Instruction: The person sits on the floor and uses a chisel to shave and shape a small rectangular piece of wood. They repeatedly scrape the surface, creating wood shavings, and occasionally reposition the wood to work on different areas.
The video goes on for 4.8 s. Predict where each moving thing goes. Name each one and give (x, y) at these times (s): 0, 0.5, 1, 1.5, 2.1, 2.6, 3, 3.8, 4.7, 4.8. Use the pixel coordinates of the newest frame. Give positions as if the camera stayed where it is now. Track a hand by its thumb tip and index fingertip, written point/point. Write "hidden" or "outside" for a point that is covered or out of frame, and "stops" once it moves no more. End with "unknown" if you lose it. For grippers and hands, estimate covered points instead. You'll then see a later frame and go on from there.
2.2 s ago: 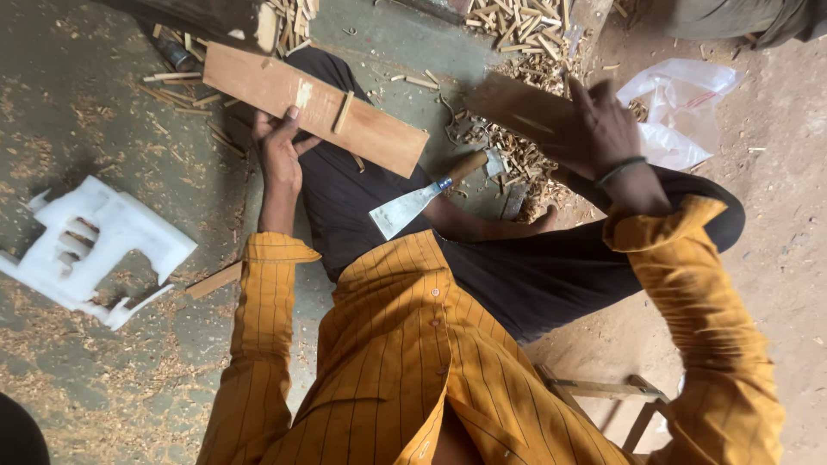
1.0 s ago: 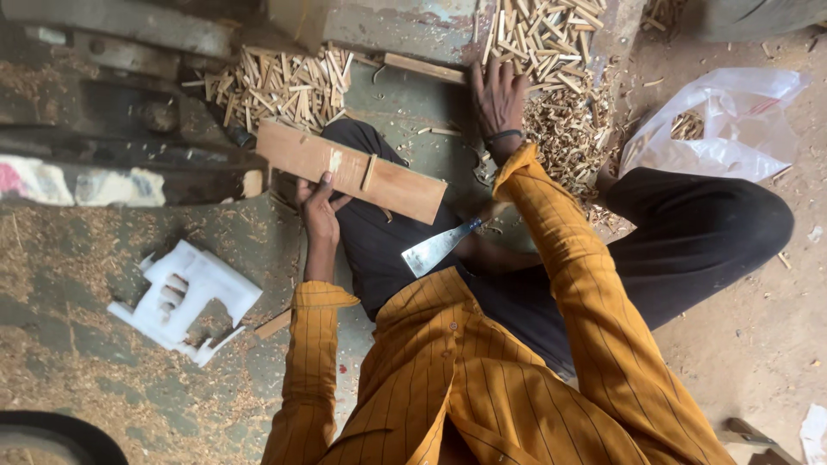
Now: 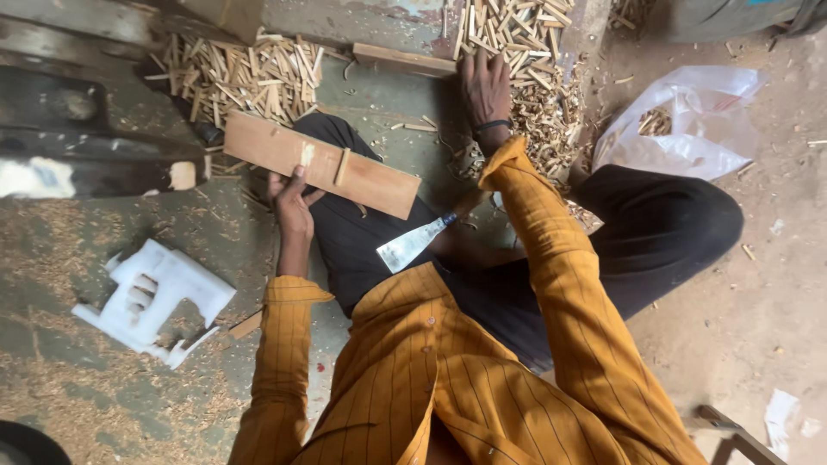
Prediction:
light reddish wooden board: (322, 165) (321, 153) (383, 105) (403, 93) (403, 90) (405, 93) stops
left hand: (298, 164)/(290, 151) (309, 156)/(292, 145) (378, 103)/(353, 93) (396, 84)/(378, 79) (392, 73)/(379, 68) (395, 75)/(377, 72) (399, 73)/(379, 64) (401, 75)/(383, 69) stops
right hand: (467, 57)/(470, 40) (470, 62)/(469, 22) (487, 72)/(497, 61) (449, 110)/(449, 103) (441, 124)/(447, 104) (426, 128)/(427, 112) (428, 110)/(435, 94) (433, 129)/(429, 92) (429, 130)/(437, 92) (427, 130)/(437, 93)

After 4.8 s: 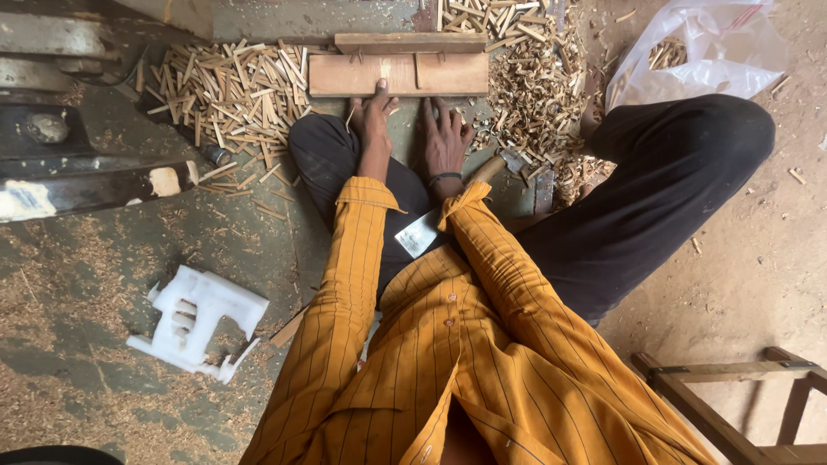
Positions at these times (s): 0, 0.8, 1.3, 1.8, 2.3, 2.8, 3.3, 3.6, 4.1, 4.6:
wide chisel with wooden handle: (432, 225) (436, 216) (444, 218) (554, 192) (560, 190) (535, 191) (444, 166) (428, 157) (425, 146) (427, 139)
left hand: (385, 62)/(370, 58) (383, 66)/(380, 91) (336, 91)/(378, 76) (400, 74)/(415, 61) (404, 63)/(401, 59) (418, 61)/(412, 58) (476, 138)/(466, 142) (486, 149)/(461, 161) (477, 161)/(440, 168) (488, 169)/(456, 169)
right hand: (421, 110)/(424, 70) (470, 174)/(453, 158) (483, 200)/(478, 187) (518, 205)/(517, 204) (506, 210)/(503, 202) (515, 205)/(514, 183) (459, 180)/(473, 150) (448, 188)/(466, 159) (448, 197)/(461, 172) (443, 197)/(444, 176)

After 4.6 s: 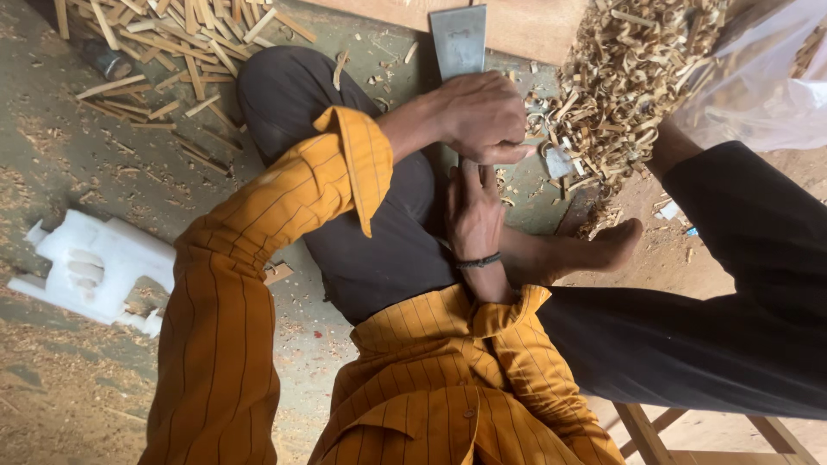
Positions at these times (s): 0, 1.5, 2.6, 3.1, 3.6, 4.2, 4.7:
wide chisel with wooden handle: (467, 123) (557, 186) (515, 203) (487, 187) (542, 196) (533, 192) (503, 188)
small wooden stick: outside outside outside (474, 1) outside hidden hidden
left hand: (522, 148)/(480, 137) (434, 202)/(429, 170) outside (473, 60)/(470, 49) outside outside (473, 56)/(486, 55)
right hand: (454, 176)/(462, 147) (540, 234)/(551, 192) (491, 240)/(497, 235) (483, 234)/(509, 205) (512, 241)/(526, 211) (504, 240)/(521, 207) (489, 225)/(524, 194)

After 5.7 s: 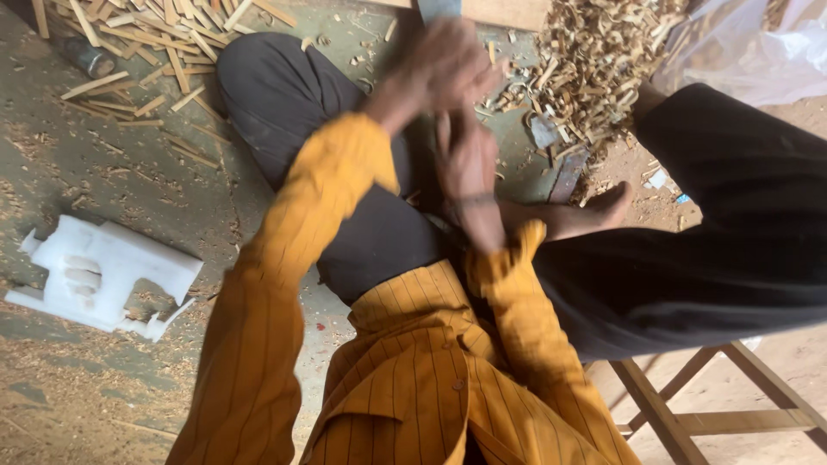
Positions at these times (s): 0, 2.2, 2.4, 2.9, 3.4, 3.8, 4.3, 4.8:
wide chisel with wooden handle: (447, 71) (510, 156) (506, 149) (488, 154) (450, 112) (445, 108) (451, 41) (525, 150)
left hand: (498, 80)/(454, 93) outside outside (479, 43)/(473, 51) (494, 158)/(443, 152) (491, 156)/(448, 153) (500, 102)/(454, 103) (447, 0)/outside
right hand: (442, 124)/(449, 117) (501, 200)/(504, 161) (493, 198)/(501, 162) (474, 197)/(507, 165) (446, 177)/(452, 170) (440, 174)/(446, 164) (445, 126)/(451, 125) (508, 195)/(525, 157)

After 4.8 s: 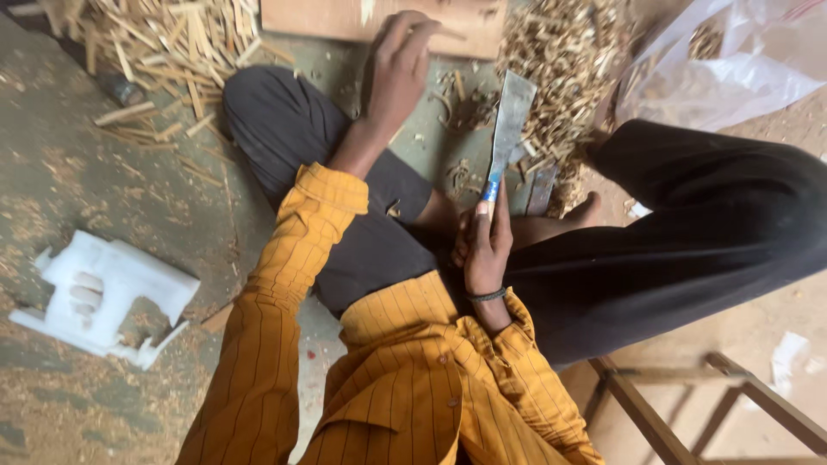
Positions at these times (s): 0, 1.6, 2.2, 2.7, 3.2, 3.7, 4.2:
wide chisel with wooden handle: (498, 165) (482, 157) (493, 161) (503, 165) (488, 154) (515, 160) (484, 146)
small wooden stick: hidden hidden hidden hidden (392, 4) outside outside
left hand: (422, 46)/(432, 27) outside outside unknown
right hand: (484, 205)/(499, 174) (470, 202)/(486, 167) (482, 207)/(490, 175) (465, 212)/(493, 186) (456, 203)/(480, 176) (481, 202)/(516, 168) (464, 186)/(477, 158)

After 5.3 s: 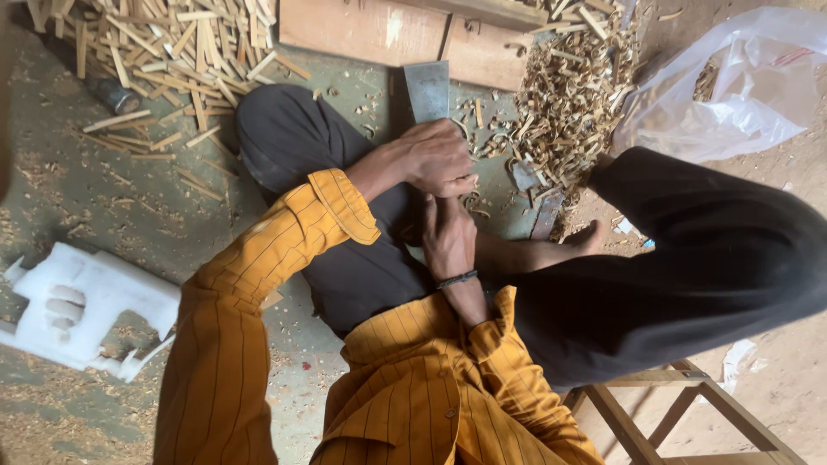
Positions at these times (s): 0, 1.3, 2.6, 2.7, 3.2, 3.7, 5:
wide chisel with wooden handle: (435, 145) (517, 203) (566, 187) (557, 199) (518, 197) (504, 187) (438, 82)
small wooden stick: (445, 37) hidden (492, 194) (475, 156) (414, 75) (413, 1) hidden
left hand: (470, 181)/(435, 174) (469, 49)/(479, 33) (487, 199)/(494, 174) (476, 188)/(479, 159) (424, 96)/(419, 77) (427, 8)/outside (467, 77)/(458, 77)
right hand: (431, 199)/(437, 192) (502, 238)/(498, 214) (527, 224)/(524, 209) (530, 238)/(551, 206) (503, 237)/(515, 199) (487, 229)/(502, 193) (439, 144)/(453, 119)

